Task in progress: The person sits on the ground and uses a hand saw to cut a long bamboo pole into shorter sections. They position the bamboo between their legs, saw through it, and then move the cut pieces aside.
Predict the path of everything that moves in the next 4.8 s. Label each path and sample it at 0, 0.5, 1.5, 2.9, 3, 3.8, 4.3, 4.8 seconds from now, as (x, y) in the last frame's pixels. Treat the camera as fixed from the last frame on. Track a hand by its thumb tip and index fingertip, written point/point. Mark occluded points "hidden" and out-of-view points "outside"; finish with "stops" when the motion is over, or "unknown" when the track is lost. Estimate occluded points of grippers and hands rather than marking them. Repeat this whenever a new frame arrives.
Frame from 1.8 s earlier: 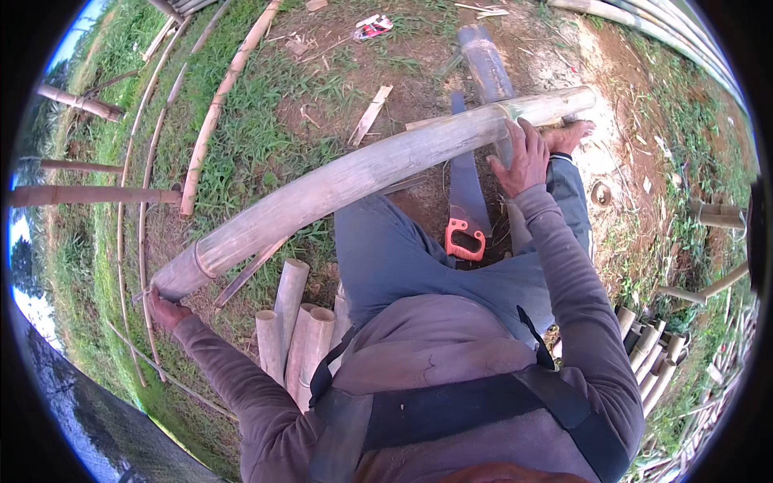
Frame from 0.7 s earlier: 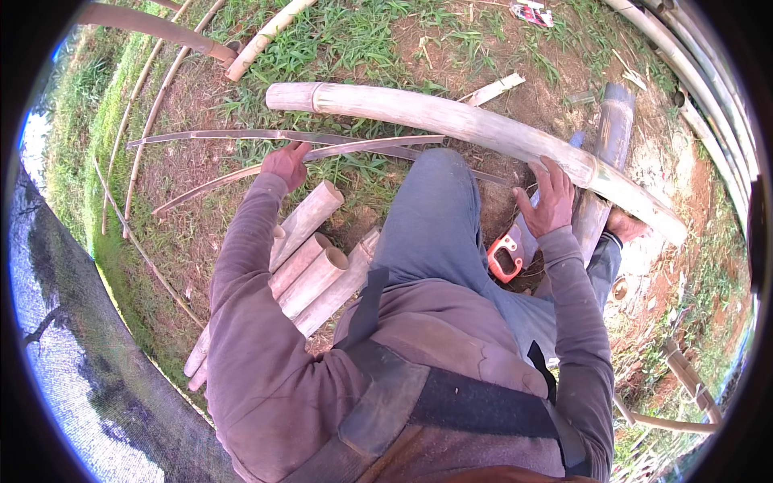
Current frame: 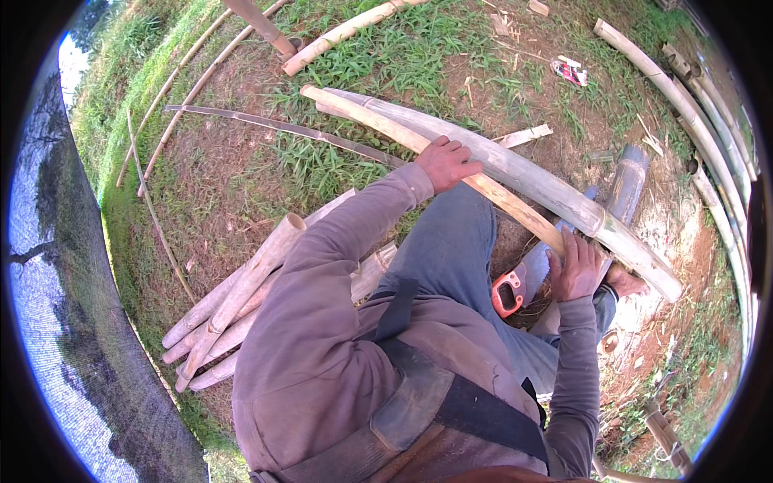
long thick bamboo pole: (513, 170) (535, 177) (520, 171) (530, 180) (526, 175) (535, 182) (542, 186) (530, 181)
flat bamboo measuring strip: (441, 155) (471, 154) (477, 153) (485, 153) (481, 151) (393, 129) (404, 146) (420, 170)
hand saw with orange handle: (534, 266) (534, 266) (534, 257) (549, 274) (548, 274) (564, 333) (577, 338) (601, 299)
left hand: (461, 172)/(477, 168) (482, 183)/(489, 160) (487, 168)/(491, 149) (491, 166)/(495, 146) (491, 166)/(494, 146) (378, 134)/(389, 112) (430, 162)/(440, 128) (499, 188)/(526, 156)
right hand: (549, 257)/(566, 226) (561, 235)/(574, 210) (481, 308)/(493, 291) (496, 312)/(518, 308) (499, 314)/(519, 310) (531, 387)/(543, 386) (535, 401)/(540, 396) (567, 344)/(567, 341)

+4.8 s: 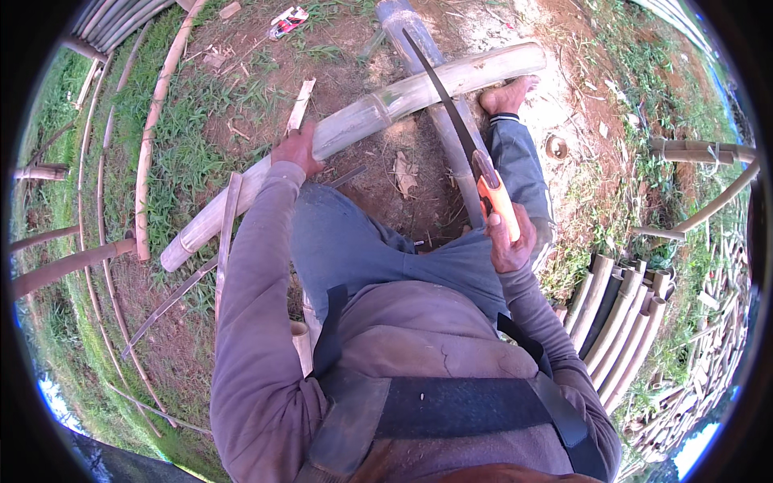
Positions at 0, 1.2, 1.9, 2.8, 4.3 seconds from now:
hand saw with orange handle: (469, 147) (451, 159) (421, 95) (419, 91) (422, 88)
left hand: (321, 166)/(312, 121) (409, 95)/(381, 91) (403, 99)/(376, 79) (350, 151)/(334, 118) (352, 151)/(337, 116)
right hand: (491, 213)/(492, 208) (479, 212)/(488, 183) (446, 136)/(454, 115) stops

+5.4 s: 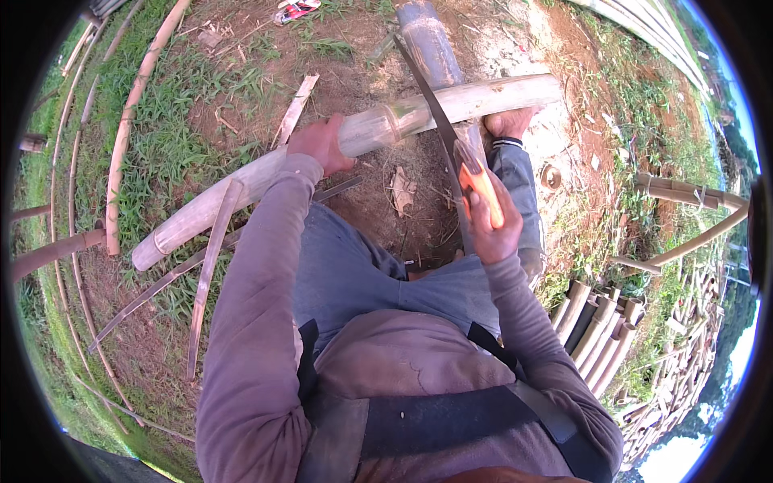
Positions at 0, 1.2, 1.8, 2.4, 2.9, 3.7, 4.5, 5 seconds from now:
hand saw with orange handle: (452, 142) (456, 149) (443, 98) (445, 123) (446, 126) (456, 147) (469, 187) (442, 119)
right hand: (476, 197)/(485, 174) (474, 204)/(483, 199) (462, 150)/(472, 151) (467, 184)/(476, 181) (464, 184)/(476, 182) (473, 192)/(481, 189) (484, 239)/(493, 235) (454, 165)/(465, 160)

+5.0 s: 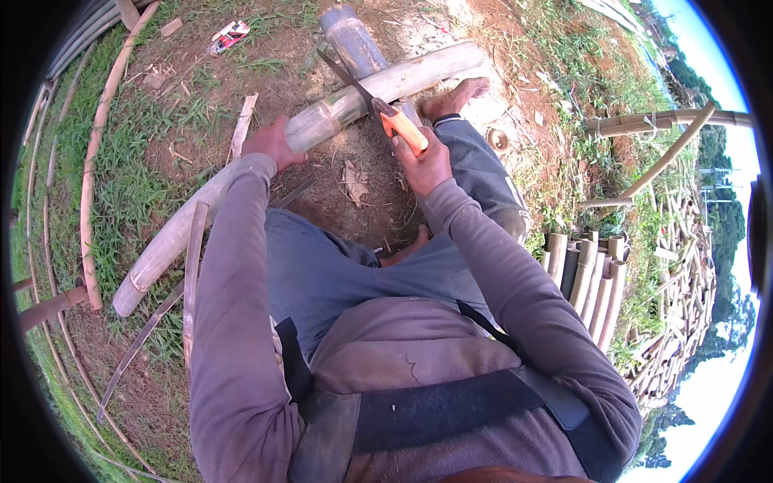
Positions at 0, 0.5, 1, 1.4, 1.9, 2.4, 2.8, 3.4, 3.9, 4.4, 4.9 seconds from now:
hand saw with orange handle: (374, 105) (375, 99) (370, 91) (389, 115) (388, 111) (381, 109) (418, 166) (378, 109) (369, 99) (368, 98) (374, 106)
right hand: (394, 143)/(405, 138) (396, 118)/(405, 108) (390, 113)/(399, 100) (420, 136)/(423, 125) (411, 131)/(417, 117) (408, 142)/(415, 122) (444, 190)/(450, 167) (406, 146)/(413, 128) (395, 136)/(404, 119) (394, 133)/(402, 116) (404, 141)/(411, 125)

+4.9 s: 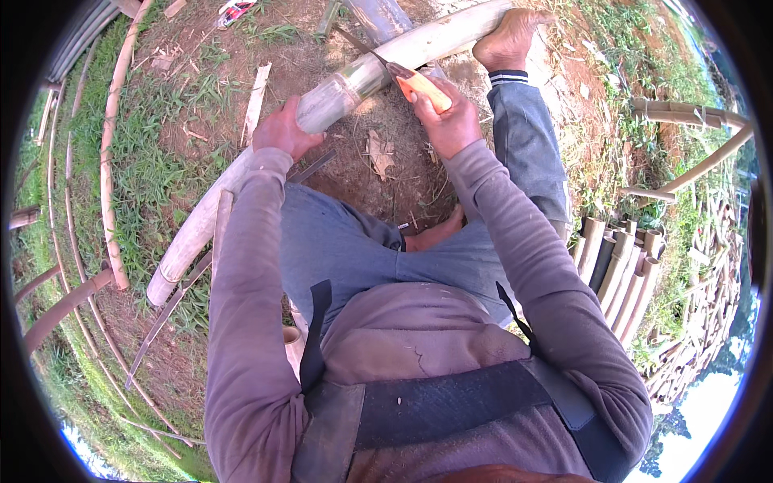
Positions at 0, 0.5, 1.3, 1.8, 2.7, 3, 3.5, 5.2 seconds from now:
long thick bamboo pole: (296, 121) (292, 122) (291, 126) (248, 162) (258, 139) (261, 153) (247, 166) (255, 153)
hand saw with orange handle: (391, 69) (386, 63) (439, 131) (433, 101) (389, 68) (404, 96) (394, 148) (394, 148)
short bamboo offcut: hidden hidden hidden (450, 39) (450, 39) (450, 39) (482, 32) hidden
left hand: (317, 139)/(295, 103) (319, 138)/(294, 100) (317, 141)/(294, 103) (320, 131)/(291, 90) (311, 134)/(289, 97) (316, 140)/(297, 104) (297, 146)/(272, 111) (280, 143)/(252, 129)
right hand: (425, 111)/(433, 91) (421, 107)/(426, 88) (459, 163)/(464, 137) (461, 139)/(467, 116) (439, 115)/(444, 98) (448, 138)/(455, 119) (450, 80)/(481, 76) (470, 244)/(487, 220)

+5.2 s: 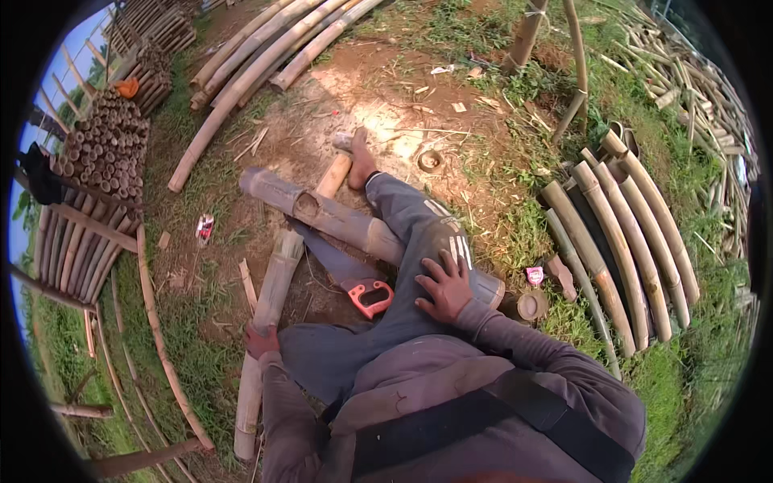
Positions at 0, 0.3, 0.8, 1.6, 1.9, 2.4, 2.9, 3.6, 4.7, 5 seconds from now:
long thick bamboo pole: (263, 332) (261, 362) (262, 355) (142, 322) (235, 309) (258, 313) (258, 313) (258, 313) (268, 285) (267, 282)
flat bamboo measuring strip: (214, 371) (214, 371) (214, 371) (214, 371) (214, 371) (267, 432) (269, 441) (251, 357) (239, 292) (241, 275)
left hand: (270, 318)/(250, 317) (274, 380)/(247, 379) (276, 347)/(251, 338) (107, 419)/(106, 401) (209, 384)/(219, 369) (300, 391)/(278, 395) (285, 403)/(281, 400) (288, 305)/(273, 289) (276, 278)/(261, 270) (273, 282)/(261, 274)
right hand: (416, 300)/(414, 275) (414, 294)/(409, 276) (411, 284)/(409, 269) (305, 222)/(323, 187) (291, 168)/(302, 164) (324, 209)/(329, 189) (347, 277)/(339, 264) (311, 270)/(289, 258) (379, 319)/(374, 310) (377, 313)/(369, 300)

